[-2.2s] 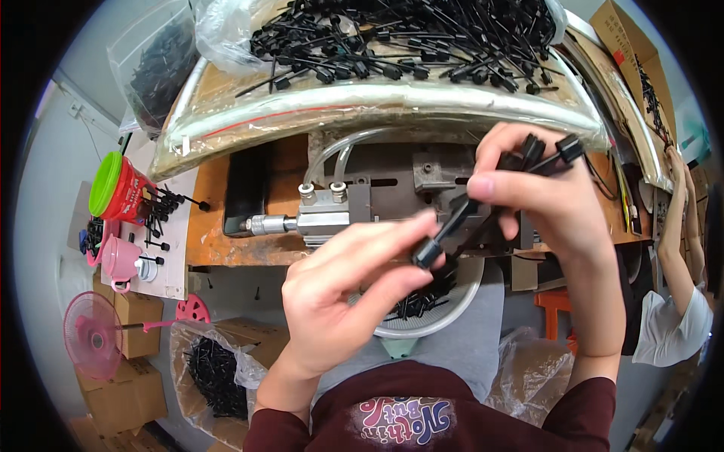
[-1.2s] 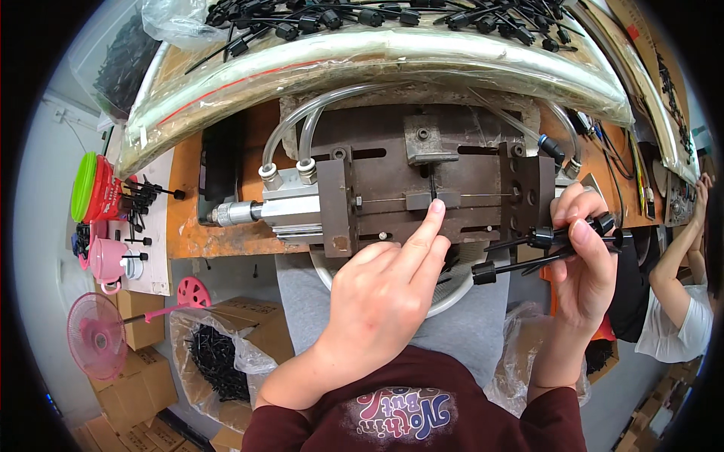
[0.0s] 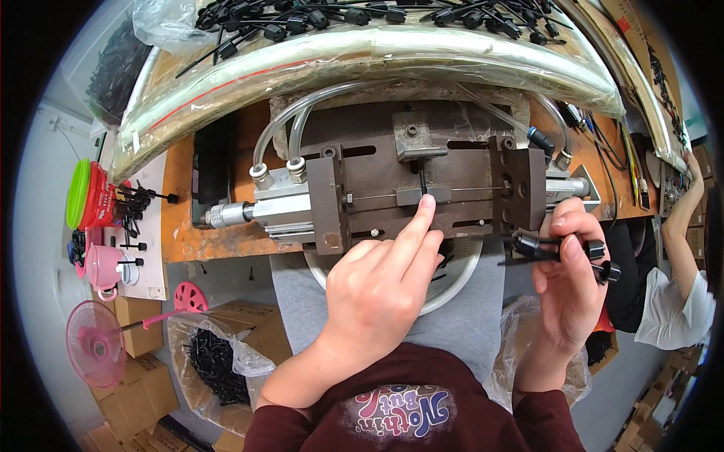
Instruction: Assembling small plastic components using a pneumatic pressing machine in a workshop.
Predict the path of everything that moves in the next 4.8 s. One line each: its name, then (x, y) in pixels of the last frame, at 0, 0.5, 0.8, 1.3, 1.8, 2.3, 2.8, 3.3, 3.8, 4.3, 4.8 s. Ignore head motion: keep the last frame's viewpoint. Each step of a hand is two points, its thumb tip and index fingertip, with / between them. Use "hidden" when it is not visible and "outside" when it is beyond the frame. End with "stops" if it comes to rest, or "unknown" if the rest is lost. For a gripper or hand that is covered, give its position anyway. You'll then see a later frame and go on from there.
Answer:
bunch of black plastic stems: (562, 253) (533, 289) (479, 295) (524, 277) (530, 282) (526, 267) (542, 275) hidden hidden hidden hidden
black plastic stem with cap: (424, 190) (425, 207) hidden hidden hidden hidden hidden hidden hidden hidden hidden
black plastic stem with cap: hidden hidden (457, 244) (424, 200) (425, 193) hidden hidden hidden hidden hidden hidden
black plastic stem with cap: hidden hidden hidden (521, 263) (526, 266) (419, 204) (425, 192) hidden hidden hidden hidden
black plastic stem with cap: hidden hidden hidden hidden hidden hidden (509, 274) (466, 229) (425, 191) (427, 217) hidden
black plastic stem with cap: hidden hidden hidden hidden hidden hidden (562, 276) (571, 249) (565, 257) (462, 212) (425, 189)
left hand: (428, 262)/(429, 241) (469, 312)/(462, 268) (460, 319)/(457, 284) (423, 271)/(433, 244) (431, 276)/(432, 247) (419, 283)/(430, 254) (426, 274)/(432, 243) (449, 346)/(459, 311) (432, 262)/(432, 241) (424, 302)/(421, 281) (430, 362)/(435, 322)
right hand: (568, 245)/(553, 224) (491, 293)/(522, 271) (468, 326)/(470, 287) (503, 271)/(510, 256) (502, 279)/(521, 273) (502, 259)/(512, 250) (514, 283)/(529, 261) (565, 257)/(561, 228) (562, 313)/(570, 229) (459, 273)/(465, 254) (445, 264)/(437, 243)

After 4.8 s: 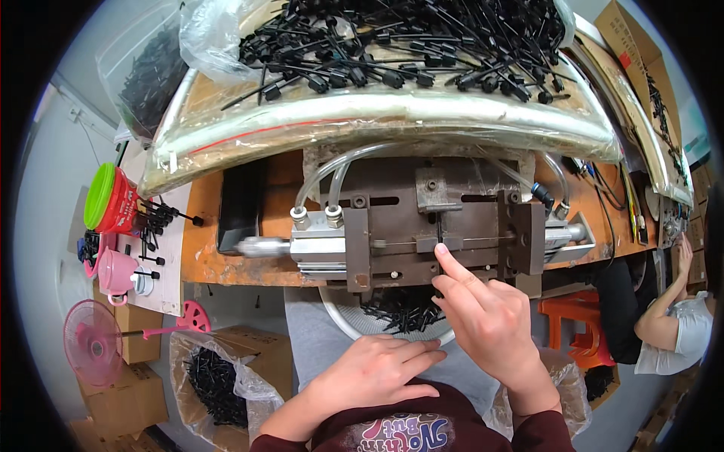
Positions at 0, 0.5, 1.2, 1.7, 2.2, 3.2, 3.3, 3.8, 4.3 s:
bunch of black plastic stems: hidden hidden (422, 24) outside (518, 279) (523, 307) (540, 303) (541, 318) (534, 310)
black plastic stem with cap: hidden hidden hidden hidden hidden (424, 251) (425, 251) (441, 243) (442, 252)
left hand: (436, 391)/(442, 355) (427, 395)/(431, 367) (427, 399)/(430, 374) (419, 385)/(423, 360) (430, 324)/(436, 283) (428, 273)/(438, 251) (427, 288)/(440, 263) (436, 303)/(442, 283) (459, 332)/(463, 302)
right hand: (454, 303)/(449, 285) (452, 66)/(431, 20) (433, 45)/(431, 25) outside (500, 289)/(501, 274) (492, 313)/(504, 301) (512, 309)/(525, 297) (498, 321)/(530, 317) (502, 305)/(511, 302)

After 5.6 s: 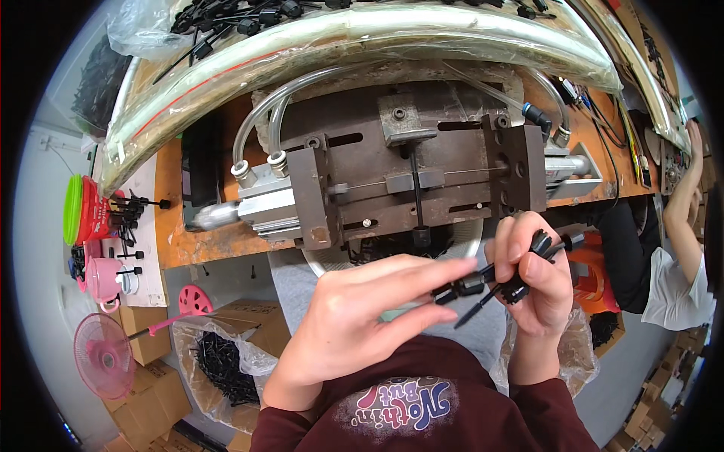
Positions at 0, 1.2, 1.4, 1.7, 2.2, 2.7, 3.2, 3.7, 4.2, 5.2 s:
bunch of black plastic stems: (520, 269) (535, 272) (526, 271) (535, 275) (557, 267) (544, 280) (524, 264) (548, 274) (486, 256) hidden
black plastic stem with cap: (469, 282) (413, 171) (419, 213) hidden hidden hidden hidden hidden hidden hidden
black plastic stem with cap: hidden hidden (501, 286) (477, 326) (414, 186) (417, 183) hidden hidden hidden hidden
black plastic stem with cap: hidden hidden hidden hidden hidden hidden (430, 207) (416, 181) (417, 195) hidden
black plastic stem with cap: hidden hidden hidden hidden hidden hidden hidden hidden (486, 264) (416, 197)
left hand: (446, 318)/(458, 262) (430, 258)/(435, 216) (464, 328)/(475, 274) (454, 376)/(452, 339) (425, 256)/(422, 233) (446, 272)/(440, 237) (435, 283)/(441, 252) (422, 250)/(422, 226) (475, 325)/(478, 291) (444, 300)/(446, 267)
right hand: (524, 261)/(512, 253) (559, 251)/(538, 246) (534, 258)/(517, 257) (544, 268)/(522, 262) (537, 279)/(538, 235) (506, 274)/(537, 246) (491, 255)/(513, 241) (529, 266)/(541, 247) (486, 269)/(486, 255) (494, 270)/(502, 268)

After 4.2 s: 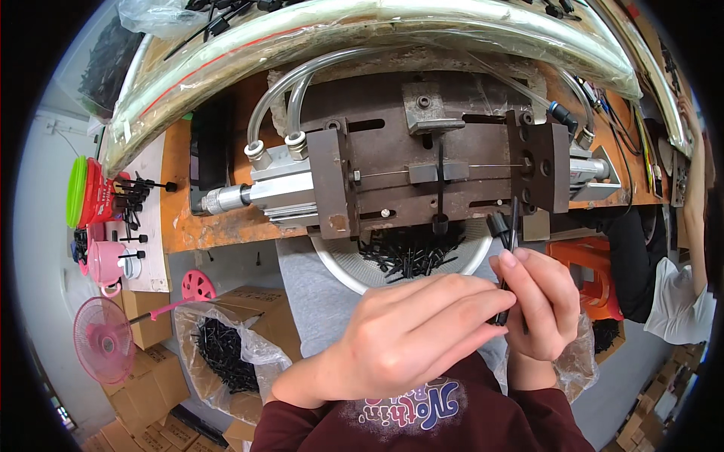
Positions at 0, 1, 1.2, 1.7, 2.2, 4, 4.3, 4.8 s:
black plastic stem with cap: (509, 262) (439, 189) (439, 189) hidden hidden hidden hidden hidden
black plastic stem with cap: hidden (522, 275) (494, 259) (436, 169) hidden hidden hidden hidden
left hand: (493, 324)/(500, 289) (461, 296)/(468, 263) (468, 322)/(481, 298) (442, 244)/(444, 221) (433, 234)/(433, 216) (430, 321)/(435, 283) (426, 320)/(431, 284) (203, 262)/(191, 260)
right hand: (505, 267)/(509, 253) (513, 268)/(522, 267) (498, 266)/(497, 241) (506, 268)/(504, 244) (422, 287)/(423, 281) outside outside outside

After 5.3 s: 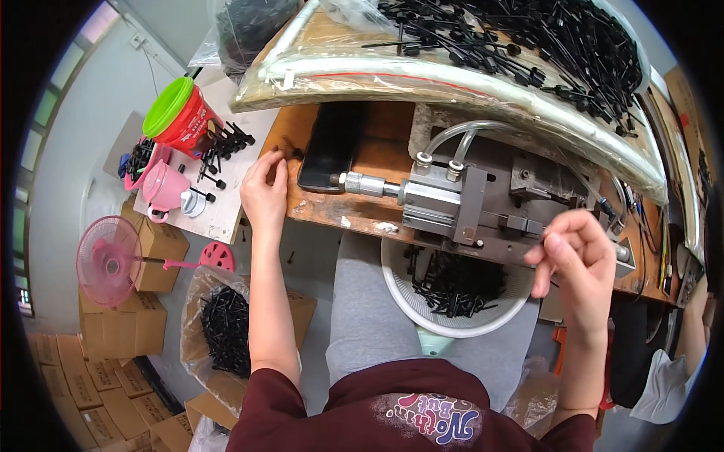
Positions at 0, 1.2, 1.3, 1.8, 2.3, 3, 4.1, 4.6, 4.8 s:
black plastic stem with cap: (285, 150) (508, 315) (510, 317) (510, 321) (515, 315) (532, 293) (538, 306) (531, 310) (526, 303)
left hand: (278, 160)/(275, 149) (470, 364)/(487, 343) (470, 365)/(487, 345) (469, 368)/(483, 347) (478, 362)/(491, 340) (492, 345)/(510, 326) unknown
right hand: (549, 237)/(546, 232) (538, 278)/(520, 286) (539, 279)/(521, 288) (530, 294)/(517, 295) (535, 292)/(524, 283) (555, 266)/(540, 270) (564, 280)/(546, 280) (554, 290)/(539, 287) (537, 293)/(528, 287)

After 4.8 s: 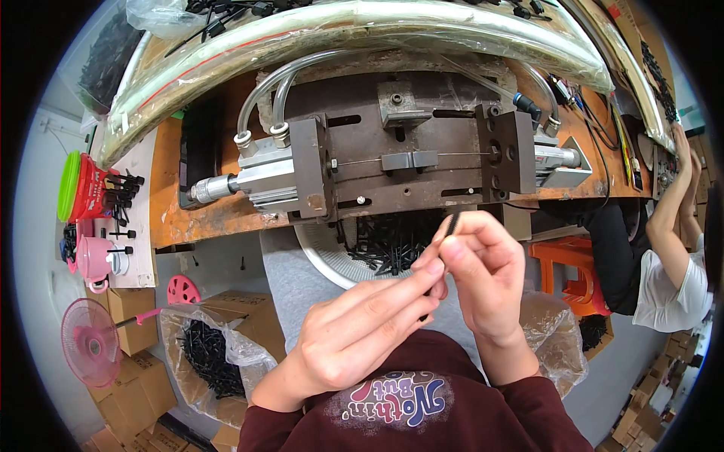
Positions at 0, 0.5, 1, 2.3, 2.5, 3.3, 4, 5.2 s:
bunch of black plastic stems: hidden hidden hidden outside outside outside (563, 12) (550, 36)
black plastic stem with cap: (441, 258) (410, 162) (412, 155) hidden hidden hidden hidden hidden
left hand: (421, 321)/(428, 296) (414, 234)/(416, 210) (414, 227)/(415, 209) (393, 309)/(394, 293) (388, 303)/(389, 287) (393, 218)/(331, 99) (455, 48)/(471, 9) (416, 241)/(417, 220)
right hand: (452, 242)/(438, 237) (474, 239)/(471, 231) (496, 2)/outside outside outside outside outside (535, 18)/(511, 28)

